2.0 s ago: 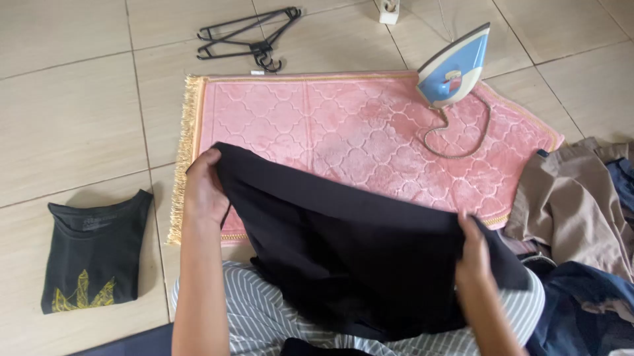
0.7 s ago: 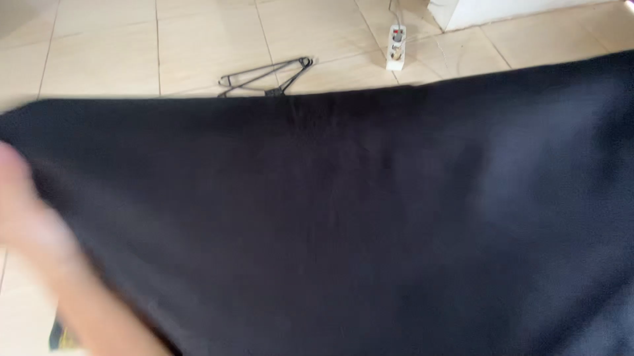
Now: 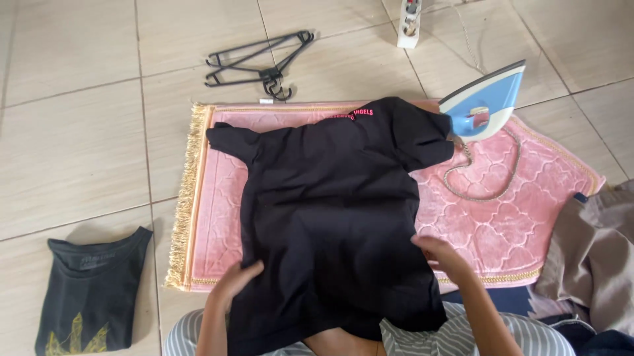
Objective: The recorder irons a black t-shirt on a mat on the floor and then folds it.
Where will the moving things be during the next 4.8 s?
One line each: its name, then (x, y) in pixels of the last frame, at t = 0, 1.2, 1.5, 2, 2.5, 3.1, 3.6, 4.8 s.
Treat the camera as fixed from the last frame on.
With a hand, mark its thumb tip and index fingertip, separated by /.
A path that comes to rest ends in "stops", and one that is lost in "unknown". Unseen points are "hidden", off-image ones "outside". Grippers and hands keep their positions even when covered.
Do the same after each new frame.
black t-shirt with pink text: (332, 222) (345, 277) (348, 257) (341, 244) (341, 244) (342, 235) (341, 206) (342, 253)
left hand: (259, 258)/(253, 255) (235, 271)/(223, 251) (286, 164)/(283, 162) (280, 176)/(276, 175) (268, 172)/(266, 150) (275, 153)/(270, 145) (265, 146)/(260, 130) (252, 206)/(249, 214)
right hand: (421, 234)/(411, 237) (467, 294)/(454, 273) (417, 179)/(412, 155) (407, 174)/(413, 167) (417, 175)/(418, 154) (403, 157)/(405, 157) (387, 150)/(405, 120) (419, 212)/(424, 219)

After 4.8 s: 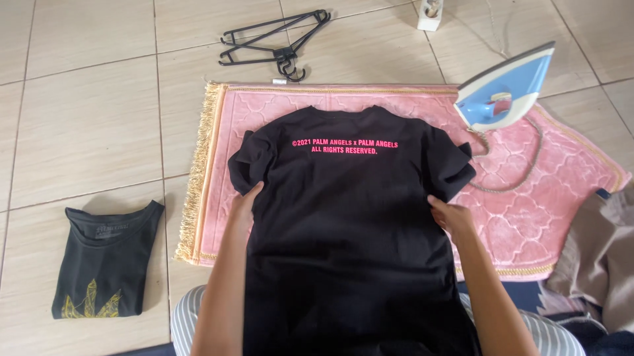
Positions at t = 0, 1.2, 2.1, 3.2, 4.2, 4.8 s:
black t-shirt with pink text: (349, 237) (348, 240) (347, 218) (348, 205) (350, 178) (345, 195)
left hand: (264, 186)/(260, 194) (268, 231)/(255, 226) (286, 134)/(277, 125) (313, 112)/(305, 109) (311, 107)/(303, 93) (238, 140)/(226, 136)
right hand: (430, 202)/(435, 210) (423, 230)/(431, 222) (410, 142)/(420, 133) (376, 118)/(387, 118) (384, 113)/(406, 90) (365, 149)/(380, 127)

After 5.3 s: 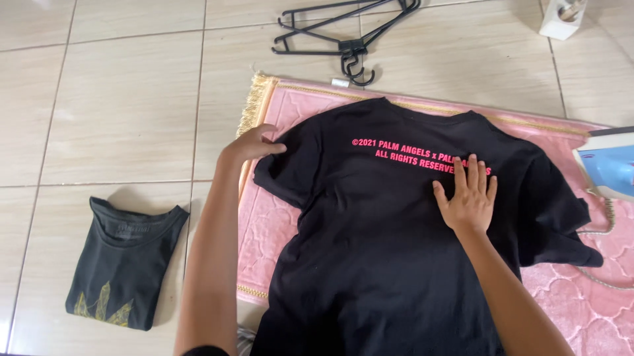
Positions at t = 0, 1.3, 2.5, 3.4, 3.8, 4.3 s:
left hand: (282, 149)/(274, 139) (265, 176)/(239, 166) (248, 147)/(246, 132) (341, 103)/(342, 83) (365, 133)/(341, 100) (365, 133)/(336, 101)
right hand: (435, 183)/(460, 158) (431, 183)/(454, 158) (433, 182)/(456, 157) (434, 181)/(457, 155) (465, 144)/(482, 127) (487, 119)/(499, 111)

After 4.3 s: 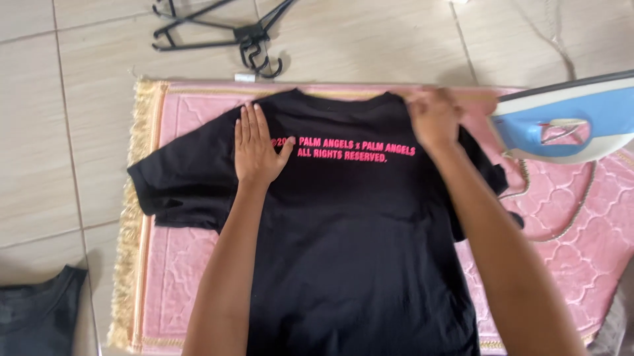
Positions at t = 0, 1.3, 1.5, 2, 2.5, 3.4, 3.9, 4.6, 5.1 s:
black t-shirt with pink text: (352, 232) (350, 235) (353, 239) (343, 239) (349, 243) (346, 271) (353, 278) (343, 267) (348, 254)
left hand: (293, 138)/(255, 105) (321, 155)/(317, 127) (309, 146)/(293, 117) (265, 128)/(250, 101) (296, 208)/(288, 174) (225, 223)/(220, 219) (243, 272)/(220, 254) (318, 288)/(309, 251) (318, 285)/(310, 250)
right hand: (415, 106)/(424, 96) (397, 116)/(407, 113) (397, 119)/(407, 121) (405, 114)/(417, 115) (407, 120)/(418, 120) (444, 260)/(452, 257) (472, 209)/(482, 221) (510, 215)/(531, 209) (446, 129)/(456, 112)

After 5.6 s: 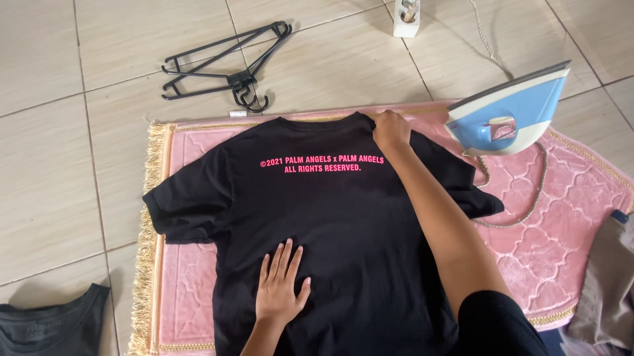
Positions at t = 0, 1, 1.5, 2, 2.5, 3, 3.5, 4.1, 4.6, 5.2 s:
black t-shirt with pink text: (332, 247) (328, 247) (331, 247) (328, 250) (330, 253) (328, 252) (335, 263) (340, 269) (342, 269) (340, 260)
left hand: (308, 278)/(298, 247) (307, 277)/(297, 245) (307, 277)/(297, 245) (307, 277)/(297, 245) (308, 278)/(298, 247) (307, 277)/(298, 245) (325, 349)/(320, 306) outside/(273, 329) (260, 270)/(239, 246) (218, 232)/(199, 224)
right hand: (376, 129)/(379, 121) (381, 118)/(381, 112) (400, 124)/(406, 116) (374, 173)/(389, 145) (433, 141)/(436, 137) (434, 211)/(455, 221) (422, 248)/(444, 243) (319, 319)/(311, 280) (349, 314)/(356, 277) (398, 264)/(415, 239)

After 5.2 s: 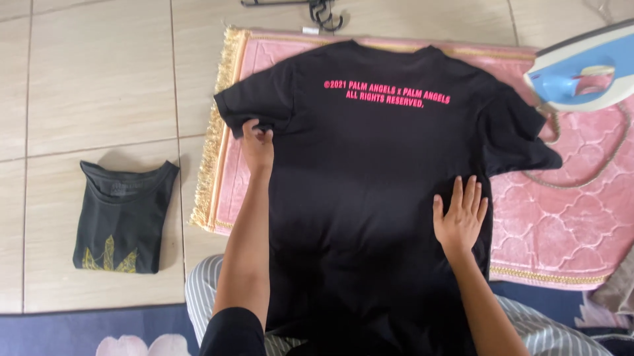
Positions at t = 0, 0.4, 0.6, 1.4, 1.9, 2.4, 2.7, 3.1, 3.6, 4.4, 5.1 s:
blue and white iron: (586, 71) (586, 71) (586, 71) (586, 71) (621, 27) outside (427, 186) (399, 178) (408, 162) (431, 222) (473, 198)
left hand: (271, 134)/(255, 123) (300, 176)/(290, 153) (282, 176)/(264, 156) (401, 230)/(407, 188) (400, 250)/(420, 216) (394, 257)/(412, 226) (401, 273)/(399, 258) (333, 183)/(318, 154) (331, 179)/(316, 150) stops
right hand: (436, 196)/(460, 177) (442, 197)/(465, 174) (448, 198)/(474, 175) (435, 216)/(444, 188) (603, 44)/(633, 20) outside (409, 179)/(427, 152) (389, 167)/(411, 147) (399, 145)/(429, 133) (433, 224)/(448, 209) (472, 191)/(504, 181)

